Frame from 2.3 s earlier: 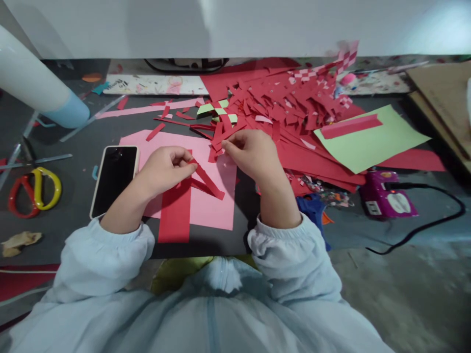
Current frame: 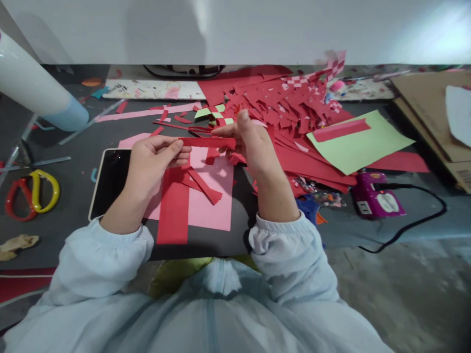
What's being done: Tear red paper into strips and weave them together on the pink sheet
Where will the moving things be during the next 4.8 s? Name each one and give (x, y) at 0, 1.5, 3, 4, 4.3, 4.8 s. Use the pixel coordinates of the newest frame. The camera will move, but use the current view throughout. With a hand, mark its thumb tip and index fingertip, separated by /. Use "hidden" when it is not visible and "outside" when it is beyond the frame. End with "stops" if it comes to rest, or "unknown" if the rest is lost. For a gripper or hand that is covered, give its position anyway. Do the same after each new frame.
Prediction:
red paper strip: (206, 142) (202, 144) (204, 173) (202, 134) stops
folded red paper strip: (213, 153) (213, 153) (211, 140) (253, 124) (252, 123) (247, 123)
left hand: (185, 141)/(184, 143) (181, 139)/(180, 147) (184, 168)/(184, 172) (178, 140)/(176, 144) (180, 143)/(178, 146) (180, 144)/(180, 146)
right hand: (228, 116)/(213, 137) (213, 142)/(219, 150) (210, 139)/(212, 142) (258, 105)/(247, 111) (262, 108)/(253, 112) (253, 116)/(254, 116)

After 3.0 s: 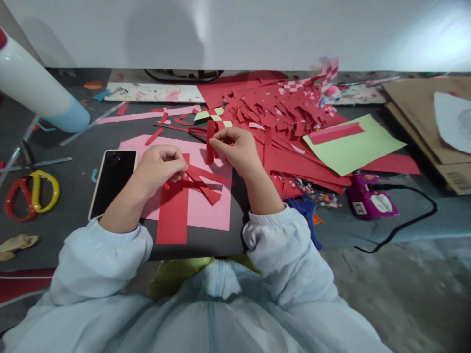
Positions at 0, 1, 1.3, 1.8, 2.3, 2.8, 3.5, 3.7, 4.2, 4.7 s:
red paper strip: (204, 174) (201, 136) (203, 137) (202, 139) (198, 139) (200, 131) (208, 135) (211, 136) (216, 138) (216, 135)
folded red paper strip: (210, 142) (251, 126) (249, 125) (244, 125) (219, 139) (208, 145) (200, 158) (200, 160) (199, 161) (195, 158)
left hand: (184, 168)/(184, 172) (178, 142)/(176, 145) (180, 144)/(178, 147) (180, 145)/(180, 147) (180, 145)/(182, 148) (180, 140)/(176, 145) (186, 141)/(179, 145) (187, 143)/(182, 149) (204, 153)/(196, 158) (198, 152)/(189, 157)
right hand: (209, 141)/(212, 143) (255, 108)/(244, 114) (259, 111)/(251, 115) (251, 118)/(251, 119) (218, 130)/(224, 134) (201, 145)/(212, 144) (188, 153)/(202, 161) (186, 156)/(206, 165) (203, 136)/(203, 140) (208, 131)/(208, 140)

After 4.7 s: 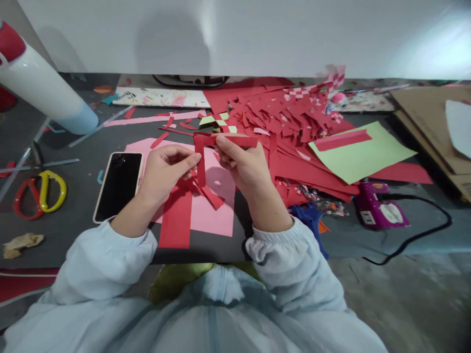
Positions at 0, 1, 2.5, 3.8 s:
red paper strip: (222, 140) (214, 141) (204, 130) (230, 178)
folded red paper strip: (200, 162) (201, 172) (194, 165) (204, 154)
left hand: (203, 156)/(195, 161) (198, 152)/(192, 156) (189, 142)/(181, 149) (210, 180)/(203, 181)
right hand: (215, 136)/(214, 144) (218, 134)/(215, 147) (212, 152)/(207, 156) (205, 153)/(205, 159)

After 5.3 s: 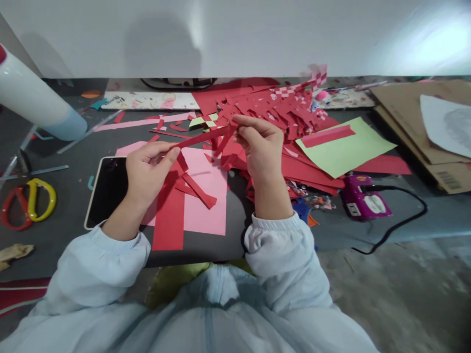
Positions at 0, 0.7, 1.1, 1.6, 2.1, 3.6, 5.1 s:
red paper strip: (200, 138) (197, 147) (198, 150) (198, 152) (198, 153) (199, 160) (196, 155)
folded red paper strip: (224, 139) (239, 131) (249, 126) (247, 131) (245, 135) (240, 143) (243, 140)
right hand: (238, 124)/(232, 119) (255, 122)/(257, 103) (271, 114)/(275, 97) (263, 118)/(266, 102) (261, 119)/(260, 103) (256, 120)/(270, 110) (257, 123)/(265, 109)

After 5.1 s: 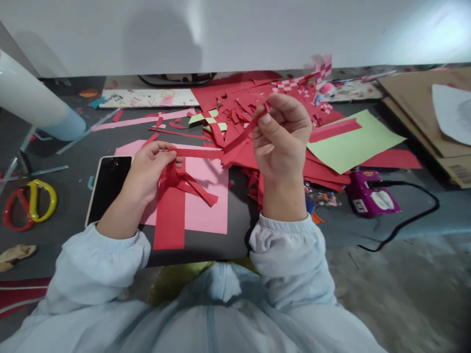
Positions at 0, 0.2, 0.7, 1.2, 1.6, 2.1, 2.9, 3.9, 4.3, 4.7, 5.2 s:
red paper strip: (196, 153) (191, 148) (189, 150) (191, 153) (197, 160) (200, 166) (199, 161) (195, 153) (199, 154) (202, 157) (196, 154)
folded red paper strip: (244, 136) (242, 143) (243, 141) (246, 138) (237, 135) (236, 140) (204, 157) (193, 167) (193, 166) (191, 169) (190, 169)
short red paper strip: (191, 189) (172, 175) (193, 199) stops
left hand: (178, 153)/(173, 150) (173, 157)/(169, 150) (181, 145)/(173, 151) (186, 151)/(180, 153) (194, 160)/(188, 160) (197, 165)/(189, 165) (195, 159)/(186, 159) (187, 149)/(183, 150) (186, 149)/(182, 152) (187, 152)/(186, 157) (188, 156)/(190, 157)
right hand: (258, 118)/(266, 103) (265, 118)/(273, 101) (265, 121)/(278, 100) (269, 115)/(283, 97) (253, 116)/(262, 104) (255, 118)/(261, 105) (206, 143)/(205, 135) (199, 149)/(198, 154) (199, 146)/(198, 151) (200, 150)/(199, 152) (194, 151)/(195, 156)

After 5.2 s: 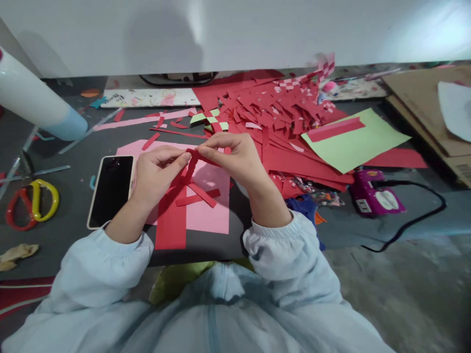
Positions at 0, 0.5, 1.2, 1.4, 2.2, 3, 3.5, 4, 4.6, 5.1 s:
red paper strip: (197, 153) (196, 150) (194, 149) (194, 149) (194, 150) (193, 157) (193, 157) (193, 156) (194, 156) (176, 159)
folded red paper strip: (191, 169) (188, 167) (189, 174) (188, 176) (187, 178) (191, 178) (191, 179) (193, 180) (193, 181) (187, 169)
left hand: (189, 156)/(192, 156) (188, 151)/(186, 150) (196, 164)/(192, 155) (197, 163)/(193, 158) (188, 156)/(191, 160) (199, 166)/(194, 168) (199, 167)/(197, 169) (199, 157)/(196, 168) (198, 161)/(194, 172) (180, 146)/(179, 155)
right hand: (195, 150)/(197, 155) (199, 150)/(197, 153) (202, 148)/(199, 150) (202, 148)/(199, 150) (201, 150)/(199, 153) (197, 154)/(196, 158) (199, 153)/(198, 159) (196, 151)/(198, 158) (200, 156)/(201, 160) (252, 111)/(245, 119)

